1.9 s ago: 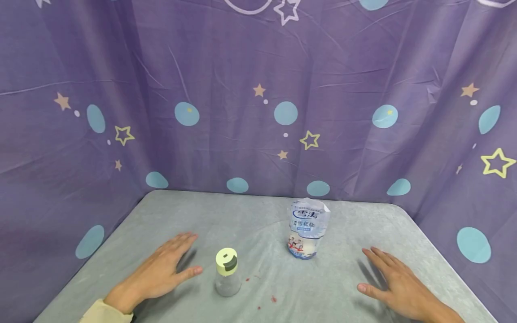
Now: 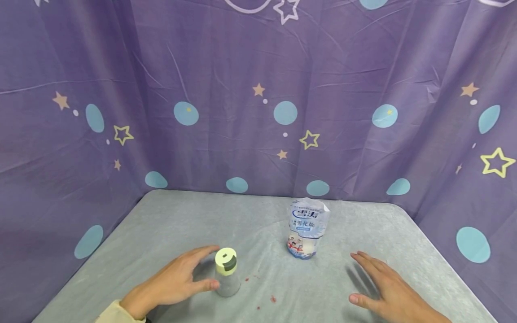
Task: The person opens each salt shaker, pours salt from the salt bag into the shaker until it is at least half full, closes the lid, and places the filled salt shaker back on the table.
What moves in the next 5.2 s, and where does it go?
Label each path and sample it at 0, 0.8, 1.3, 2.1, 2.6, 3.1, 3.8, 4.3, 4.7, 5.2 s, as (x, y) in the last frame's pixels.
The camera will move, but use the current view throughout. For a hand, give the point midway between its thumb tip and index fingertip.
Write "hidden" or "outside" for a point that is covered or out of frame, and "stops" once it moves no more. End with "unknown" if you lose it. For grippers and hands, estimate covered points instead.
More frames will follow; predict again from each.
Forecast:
clear glass salt shaker jar: (228, 282) (228, 282) (228, 282) (228, 282) (233, 284) (239, 287) (246, 289) (251, 291) (257, 292) (263, 294)
pale green shaker lid: (226, 261) (226, 261) (226, 261) (227, 261) (232, 263) (239, 266) (247, 270) (253, 270) (257, 271) (264, 273)
left hand: (214, 264) (223, 268) (226, 268) (228, 269) (233, 272) (240, 275) (248, 279) (253, 281) (257, 282) (264, 284)
right hand: (345, 275) (340, 279) (337, 281) (334, 285) (331, 288) (330, 291) (325, 292) (322, 292) (319, 292) (317, 292)

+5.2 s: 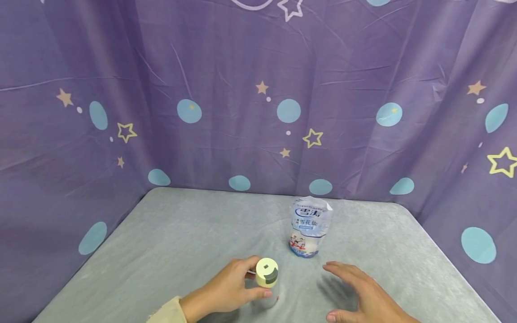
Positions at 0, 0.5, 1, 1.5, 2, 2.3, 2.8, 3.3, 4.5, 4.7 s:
clear glass salt shaker jar: (265, 293) (271, 294) (273, 296) (275, 297) (276, 297) (276, 298) (276, 299) (277, 300) (281, 302) (281, 303)
pale green shaker lid: (267, 272) (273, 274) (275, 276) (277, 277) (278, 278) (278, 278) (279, 280) (279, 280) (283, 283) (284, 284)
left hand: (266, 282) (272, 284) (274, 286) (277, 288) (278, 289) (278, 289) (279, 292) (279, 292) (281, 296) (282, 298)
right hand: (320, 291) (318, 289) (315, 287) (310, 287) (306, 288) (305, 288) (304, 288) (301, 286) (290, 285) (288, 285)

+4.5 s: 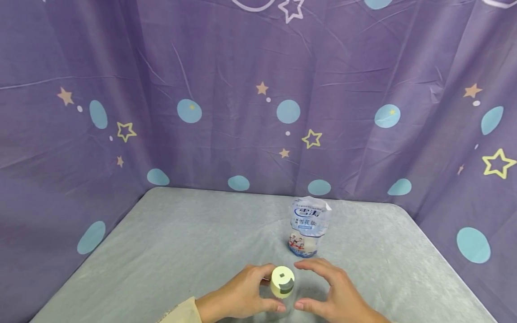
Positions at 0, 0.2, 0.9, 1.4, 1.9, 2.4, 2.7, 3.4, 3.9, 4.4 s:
pale green shaker lid: (283, 282) (283, 283) (285, 284) (287, 285) (289, 285) (294, 285) (296, 285) stops
left hand: (281, 295) (282, 296) (284, 298) (285, 298) (285, 300) (285, 304) stops
right hand: (289, 284) (288, 284) (281, 286) (277, 286) (278, 286) (284, 286) (287, 287) (289, 288) (290, 287) (290, 282)

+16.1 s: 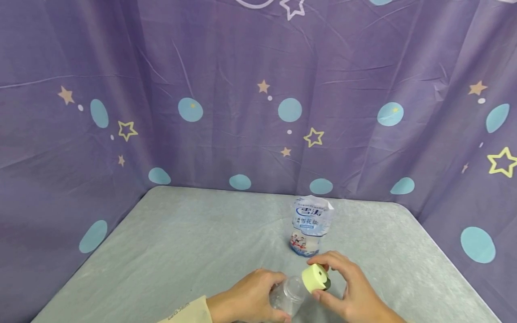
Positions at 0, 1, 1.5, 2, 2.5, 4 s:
pale green shaker lid: (316, 279) (325, 288) (332, 294) (334, 299) stops
left hand: (285, 306) (278, 308) (277, 307) (277, 307) (278, 304) (282, 258)
right hand: (304, 276) (312, 291) (320, 297) (321, 304) (318, 298) (317, 274)

